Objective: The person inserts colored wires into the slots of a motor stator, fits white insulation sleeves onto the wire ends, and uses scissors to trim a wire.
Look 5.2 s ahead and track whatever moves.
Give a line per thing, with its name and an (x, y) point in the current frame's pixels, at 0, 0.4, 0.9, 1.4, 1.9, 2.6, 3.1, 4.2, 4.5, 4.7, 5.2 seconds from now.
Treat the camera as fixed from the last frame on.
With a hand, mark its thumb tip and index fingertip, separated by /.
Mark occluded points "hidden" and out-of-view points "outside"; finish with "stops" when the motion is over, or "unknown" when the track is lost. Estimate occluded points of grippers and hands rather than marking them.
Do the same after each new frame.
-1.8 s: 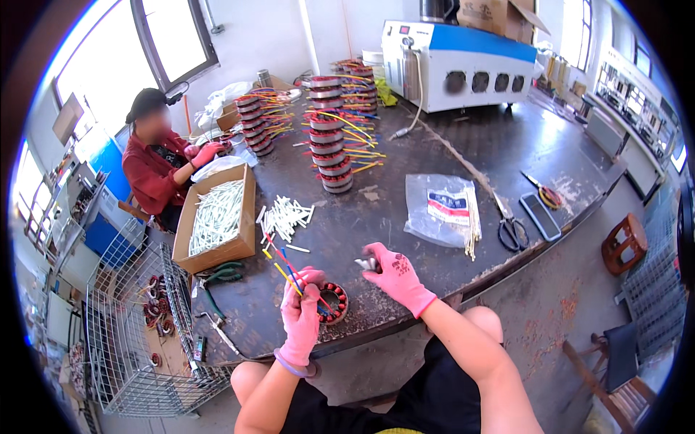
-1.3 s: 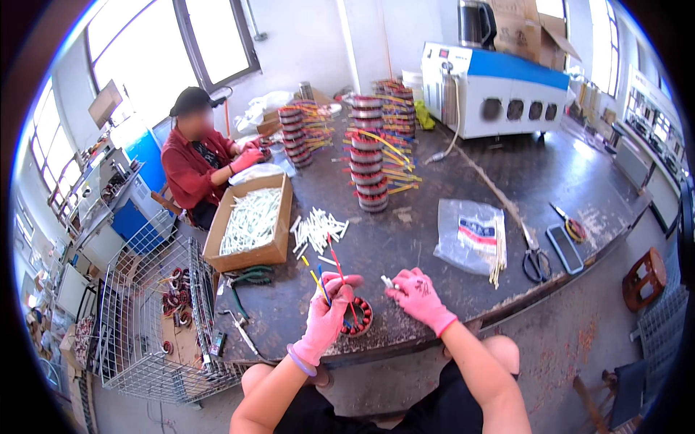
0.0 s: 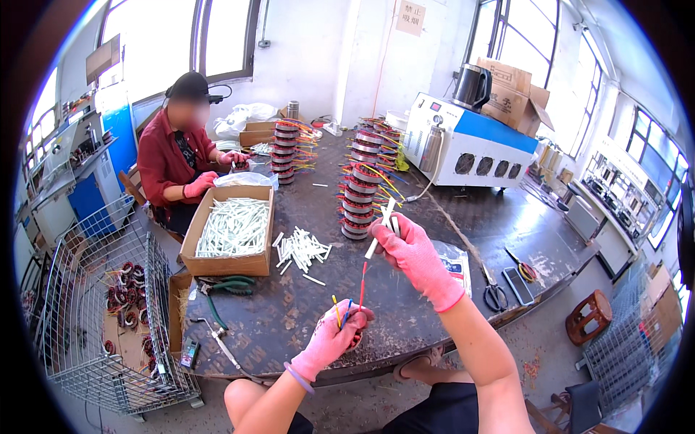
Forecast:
motor stator with red, yellow and blue wires: (350, 332) (352, 333) (351, 333) (351, 333) (349, 338) (351, 334) (351, 332) (354, 333) (346, 328) (336, 337) (345, 331)
bunch of long white insulation sleeves: (384, 225) (387, 227) (387, 229) (380, 239) (387, 253) (385, 258) (374, 280) (409, 267) (389, 266) (415, 268) (384, 288)
left hand: (358, 316)/(367, 318) (363, 315)/(370, 319) (364, 316)/(371, 319) (360, 316)/(366, 320) (351, 313)/(353, 319) (364, 316)/(369, 313) (361, 316)/(366, 314) (360, 313)/(364, 312) (362, 317)/(363, 315) (376, 316)/(374, 313) (343, 302)/(351, 290)
right hand: (376, 229)/(369, 229) (375, 234)/(372, 228) (376, 234)/(371, 231) (366, 248)/(372, 252) (377, 264)/(377, 267) (372, 269)/(384, 273) (368, 292)/(379, 290) (393, 275)/(381, 270) (383, 269)/(371, 258) (406, 271)/(396, 261) (371, 293)/(371, 290)

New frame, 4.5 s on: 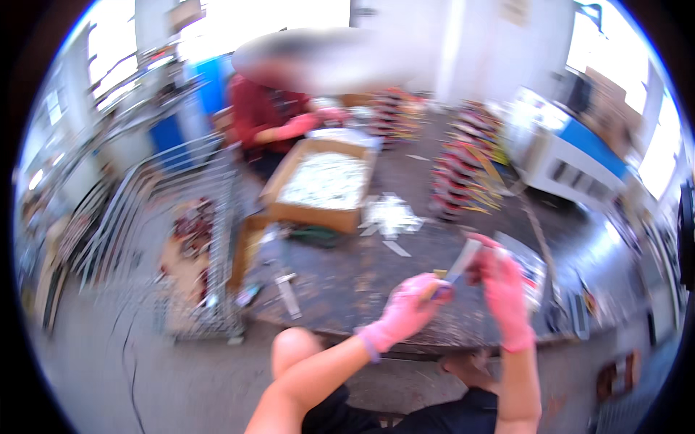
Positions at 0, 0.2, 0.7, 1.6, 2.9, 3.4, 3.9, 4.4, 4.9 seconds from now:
motor stator with red, yellow and blue wires: (424, 304) (411, 310) (423, 306) (435, 308) (433, 307) (437, 307) (435, 304) (433, 304) (428, 306)
bunch of long white insulation sleeves: (486, 253) (509, 263) (475, 274) (436, 309) (472, 318) (504, 309) (494, 269) (491, 259) (474, 270)
left hand: (442, 297)/(444, 295) (457, 300)/(456, 297) (431, 276)/(442, 267) (448, 284)/(452, 286) (440, 304)/(444, 296) (444, 299)/(447, 297) (447, 299)/(453, 278) stops
right hand: (481, 254)/(471, 240) (501, 263)/(493, 250) (462, 275)/(462, 272) (429, 310)/(436, 305) (461, 319)/(464, 318) (492, 308)/(485, 306) (465, 275)/(473, 269) (465, 270)/(471, 263) (453, 281)/(465, 276)

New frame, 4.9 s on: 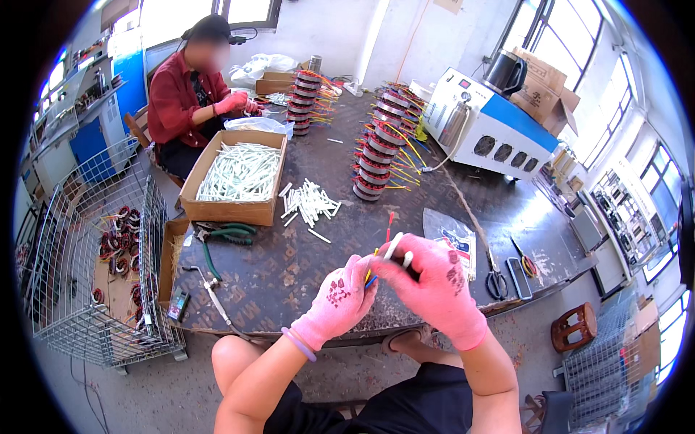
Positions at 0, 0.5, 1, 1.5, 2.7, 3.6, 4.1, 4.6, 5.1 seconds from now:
motor stator with red, yellow and blue wires: (356, 293) (361, 294) (370, 291) (362, 292) (368, 288) (370, 288) (359, 288) (359, 298) (366, 294)
bunch of long white insulation sleeves: (399, 251) (378, 286) (370, 290) (363, 295) (370, 293) (393, 304) (368, 311) (360, 319) (372, 319)
left hand: (374, 286)/(376, 259) (366, 277)/(372, 265) (383, 286)/(386, 269) (362, 273)/(370, 270) (377, 263)/(382, 259) (371, 280)/(372, 265) (362, 275)/(358, 281) (367, 277)/(363, 279) (375, 286)/(375, 282)
right hand: (378, 265)/(389, 258) (370, 291)/(380, 287) (369, 298)/(371, 292) (359, 302)/(359, 293) (365, 299)/(367, 289) (383, 308)/(381, 297) (354, 307)/(362, 298) (354, 311)/(358, 304) (362, 312)/(366, 304)

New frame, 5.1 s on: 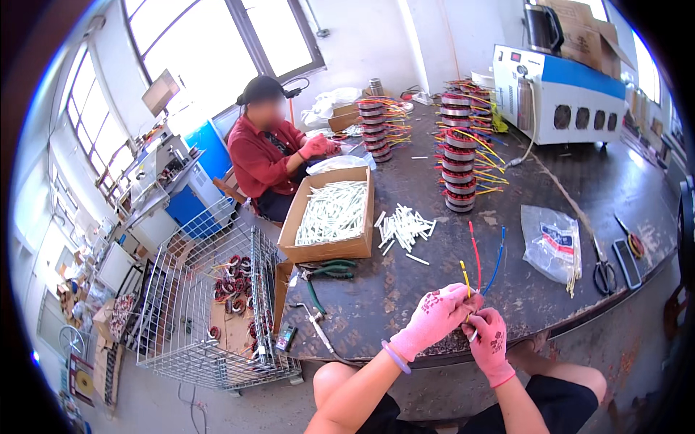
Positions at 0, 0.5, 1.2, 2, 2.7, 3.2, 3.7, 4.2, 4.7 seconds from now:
motor stator with red, yellow and blue wires: (465, 310) (459, 312) (463, 310) (459, 313) (474, 302) (475, 307) (465, 308) (452, 307) (448, 308)
bunch of long white insulation sleeves: (474, 334) (523, 304) (524, 259) (521, 272) hidden hidden hidden hidden hidden
left hand: (470, 302)/(471, 298) (466, 303)/(475, 292) (472, 309)/(477, 301) (473, 311)/(476, 305) (486, 310)/(492, 276) (491, 314)/(495, 302) (465, 329)/(464, 309) (453, 312)/(453, 307) (446, 302)/(445, 295)
right hand: (464, 328)/(467, 320) (512, 318)/(509, 309) (504, 276)/(505, 256) (498, 295)/(501, 272) (487, 310)/(487, 304) (487, 324)/(492, 312) (466, 330)/(475, 291) (457, 332)/(467, 289) (456, 331)/(466, 289)

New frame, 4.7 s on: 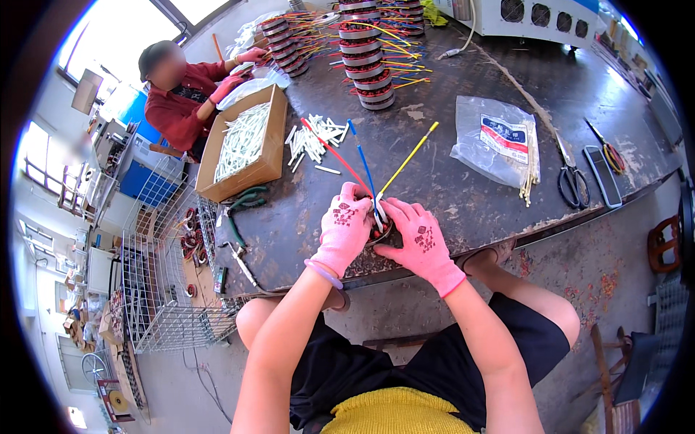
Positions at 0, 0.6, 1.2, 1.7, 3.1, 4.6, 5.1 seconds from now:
motor stator with red, yellow and blue wires: (372, 222) (364, 231) (363, 237) (375, 228) (361, 230) (366, 228) (368, 229)
short white insulation sleeve: hidden hidden hidden hidden (363, 303) (370, 257) (366, 256)
left hand: (368, 217)/(367, 209) (366, 236)/(367, 231) (350, 208)/(361, 201) (364, 217)/(374, 207) (353, 335)/(349, 308) (363, 265)/(367, 238) (360, 256)/(363, 235)
right hand: (380, 250)/(382, 200) (380, 254)/(376, 210) (369, 243)/(370, 230) (374, 239)/(379, 226) (365, 314)/(360, 304) (369, 265)/(378, 260) (371, 251)/(370, 247)

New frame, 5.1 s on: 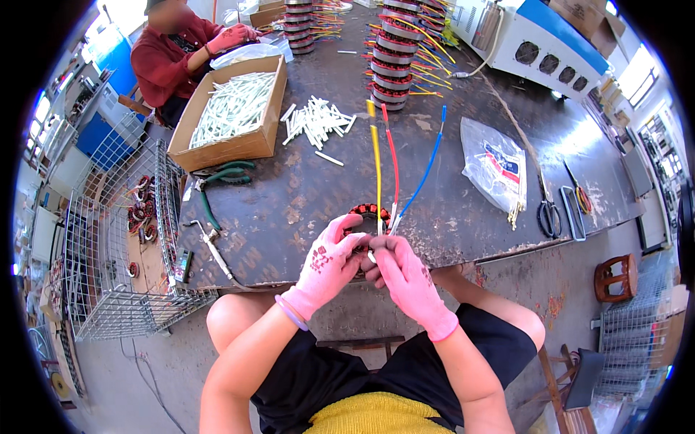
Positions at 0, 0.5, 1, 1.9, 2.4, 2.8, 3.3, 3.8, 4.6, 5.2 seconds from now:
motor stator with red, yellow and blue wires: (368, 228) (361, 228) (346, 237) (356, 241) (355, 239) stops
short white insulation sleeve: (371, 256) (359, 234) (355, 240) (347, 252) hidden hidden hidden hidden hidden hidden
left hand: (357, 255)/(366, 234) (358, 248)/(362, 239) (341, 253)/(346, 207) (337, 258)/(332, 229) (348, 269)/(344, 243) (348, 269)/(346, 246) (348, 269)/(342, 250) (340, 263)/(350, 247) (337, 267)/(350, 253) (346, 272)/(350, 249)
right hand: (380, 252)/(374, 247) (388, 257)/(401, 223) (348, 268)/(368, 232) (362, 244)/(357, 236) (361, 245)/(354, 241) (356, 246)/(359, 243) (358, 247)/(356, 245) (366, 250)/(361, 244) (386, 257)/(371, 242) (369, 256)/(364, 240)

